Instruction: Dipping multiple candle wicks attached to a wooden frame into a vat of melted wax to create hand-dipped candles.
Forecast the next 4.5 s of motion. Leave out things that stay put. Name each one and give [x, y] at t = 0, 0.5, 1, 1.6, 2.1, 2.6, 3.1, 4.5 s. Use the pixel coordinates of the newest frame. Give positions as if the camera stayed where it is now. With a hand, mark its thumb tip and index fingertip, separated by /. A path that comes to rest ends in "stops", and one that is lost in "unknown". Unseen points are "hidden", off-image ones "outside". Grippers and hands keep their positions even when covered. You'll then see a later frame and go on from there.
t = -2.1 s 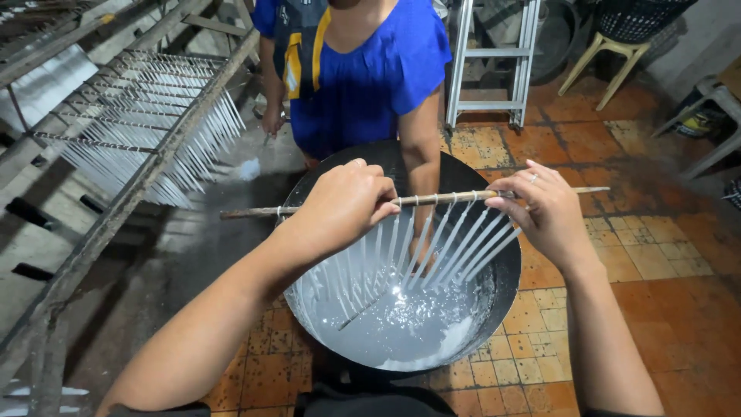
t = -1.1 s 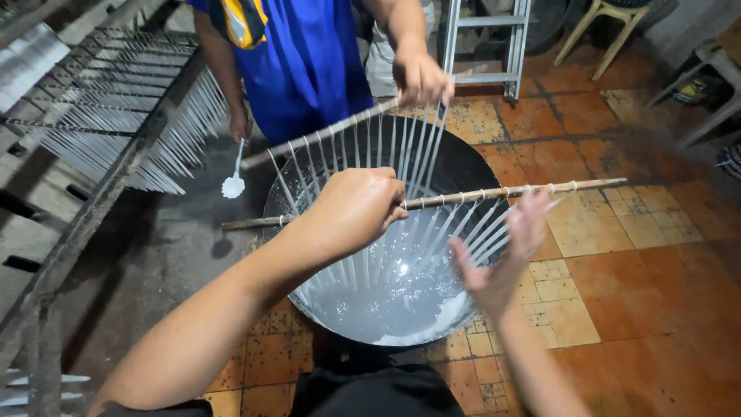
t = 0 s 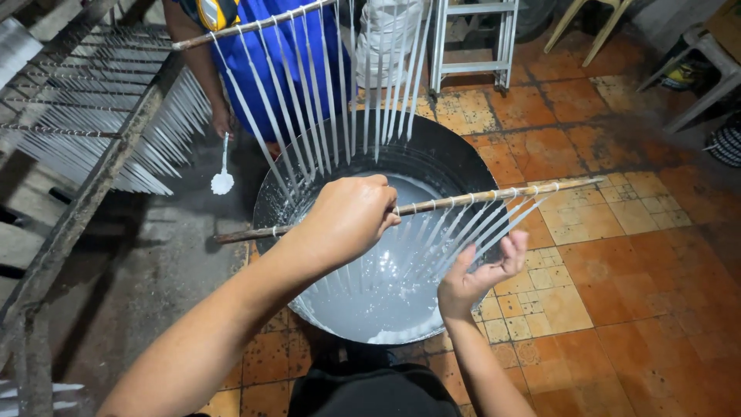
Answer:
wooden stick with hanging white candles: [408, 210] [405, 212] [404, 218] [403, 200] [375, 157] [352, 173] [354, 180] [363, 128]
left hand: [393, 215]/[380, 218] [390, 219]/[379, 220] [391, 224]/[380, 226] [388, 209]/[377, 208] [365, 167]/[356, 165] [345, 181]/[334, 178] [344, 190]/[336, 188] [361, 135]/[343, 137]
right hand: [469, 244]/[503, 239] [447, 230]/[457, 224] [445, 230]/[455, 222] [446, 250]/[454, 245] [431, 288]/[439, 269] [433, 279]/[436, 270] [433, 279]/[437, 274] [417, 130]/[414, 109]

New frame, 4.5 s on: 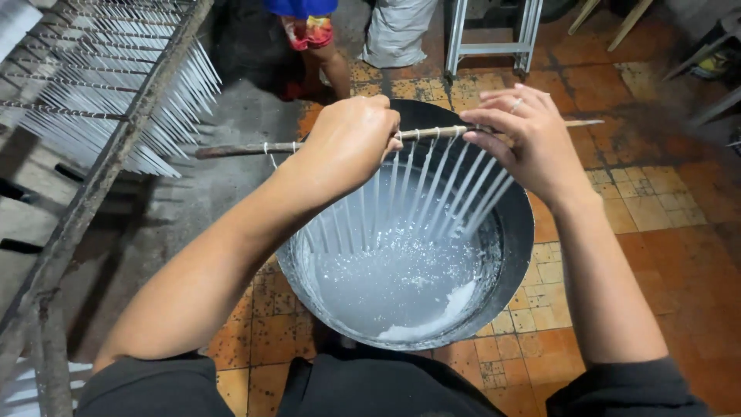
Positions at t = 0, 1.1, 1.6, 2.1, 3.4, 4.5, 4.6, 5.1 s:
wooden stick with hanging white candles: [403, 136] [449, 164] [456, 165] [457, 167] [445, 170] [431, 169] [431, 167] [426, 173]
left hand: [398, 142]/[379, 144] [358, 161]/[358, 145] [321, 197]/[312, 179] [345, 175]/[339, 183] [330, 183]/[328, 177] [242, 213]/[232, 213] [269, 201]/[263, 197] [354, 178]/[351, 168]
right hand: [464, 142]/[462, 119] [510, 175]/[512, 162] [521, 180]/[521, 171] [519, 186]/[519, 176] [504, 185]/[505, 175] [482, 181]/[482, 169] [482, 181]/[481, 170] [472, 181]/[469, 170]

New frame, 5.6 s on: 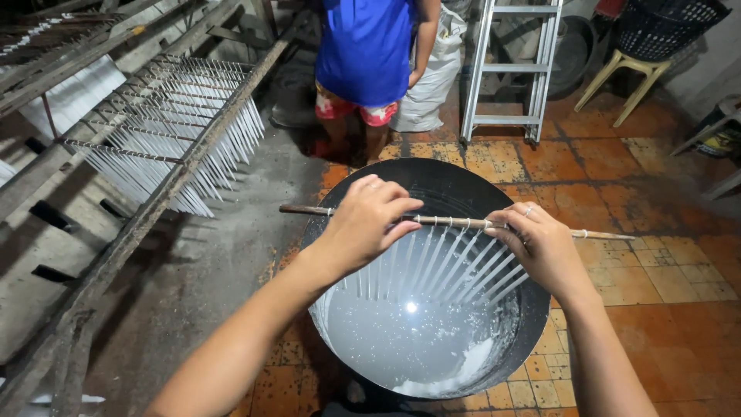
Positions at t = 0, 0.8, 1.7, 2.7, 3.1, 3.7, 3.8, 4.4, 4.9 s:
wooden stick with hanging white candles: [454, 221] [462, 234] [427, 208] [416, 260] [421, 261] [459, 200] [463, 195] [494, 217] [486, 221]
left hand: [418, 226]/[416, 206] [449, 245]/[441, 236] [426, 219]/[418, 210] [416, 260]/[409, 259] [420, 263]/[414, 261] [453, 209]/[445, 202] [460, 206]/[450, 199] [481, 222]/[476, 217] [476, 229]/[469, 222]
right hand: [491, 230]/[490, 222] [498, 242]/[496, 234] [527, 335]/[564, 335] [533, 343]/[551, 339] [534, 343]/[551, 336] [536, 324]/[574, 318] [563, 290]/[604, 280] [599, 234]/[596, 217] [576, 239]/[573, 221]

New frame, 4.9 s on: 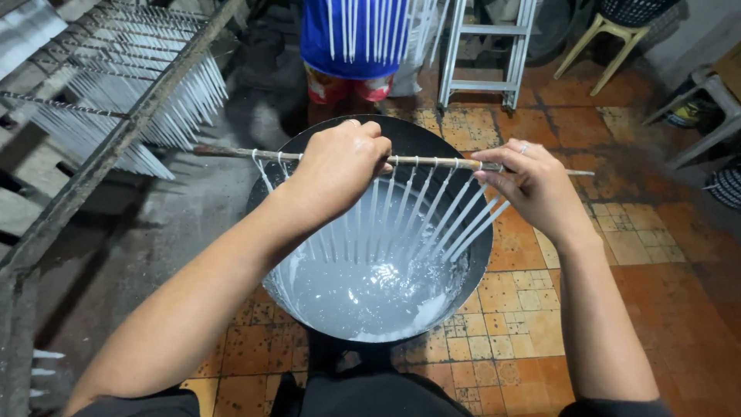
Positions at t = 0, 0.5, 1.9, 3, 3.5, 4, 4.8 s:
wooden stick with hanging white candles: [396, 160] [396, 168] [382, 185] [366, 190] [367, 189] [359, 185] [363, 209]
left hand: [386, 168]/[380, 161] [393, 181]/[390, 161] [362, 194]/[357, 188] [353, 196]/[343, 197] [354, 193]/[344, 194] [352, 193]/[339, 194] [351, 216]/[342, 216]
right hand: [480, 177]/[477, 159] [475, 187]/[473, 172] [458, 196]/[455, 183] [411, 197]/[400, 185] [414, 192]/[407, 173] [423, 271]/[426, 267] [396, 296]/[401, 306]

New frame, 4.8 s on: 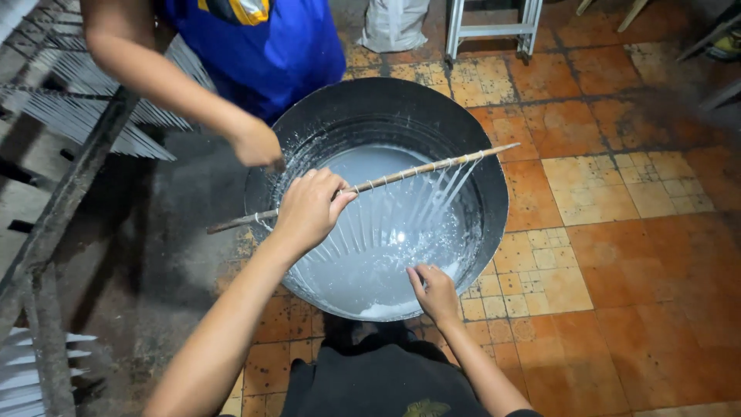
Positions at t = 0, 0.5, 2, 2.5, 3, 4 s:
wooden stick with hanging white candles: [366, 186] [365, 205] [374, 217] [384, 222] [388, 224] [381, 218]
left hand: [354, 196]/[344, 195] [356, 215]/[348, 215] [361, 226]/[354, 220] [372, 230]/[368, 220] [374, 234]/[368, 226] [373, 225]/[362, 222]
right hand: [407, 271]/[413, 281] [438, 227]/[442, 213] [425, 215]/[421, 203] [431, 223]/[429, 212] [434, 226]/[431, 217] [408, 270]/[410, 270]

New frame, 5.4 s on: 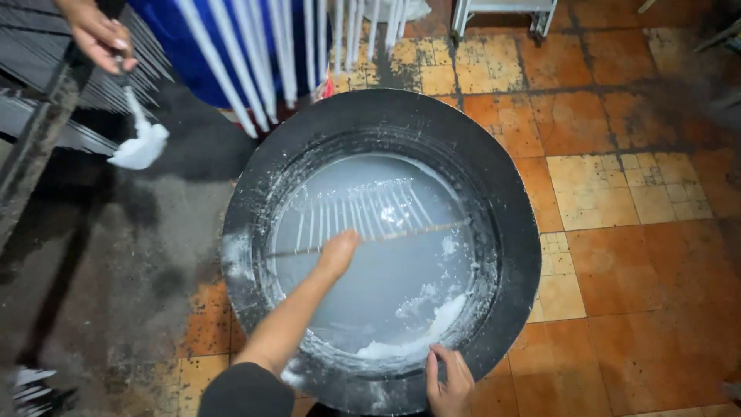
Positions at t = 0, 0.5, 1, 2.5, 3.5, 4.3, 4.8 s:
wooden stick with hanging white candles: [368, 240] [367, 261] [371, 261] [476, 236] [529, 368] [498, 321] [436, 278]
left hand: [351, 239]/[353, 243] [347, 271]/[359, 264] [360, 269]/[362, 268] [415, 248]/[405, 250] [472, 359]/[451, 410] [445, 323]/[400, 367] [410, 295]/[379, 309]
right hand: [432, 354]/[429, 349] [430, 354]/[429, 347] [429, 350]/[430, 343] [415, 362]/[426, 376] [417, 359]/[422, 365] [411, 355]/[421, 367] [409, 354]/[420, 365]

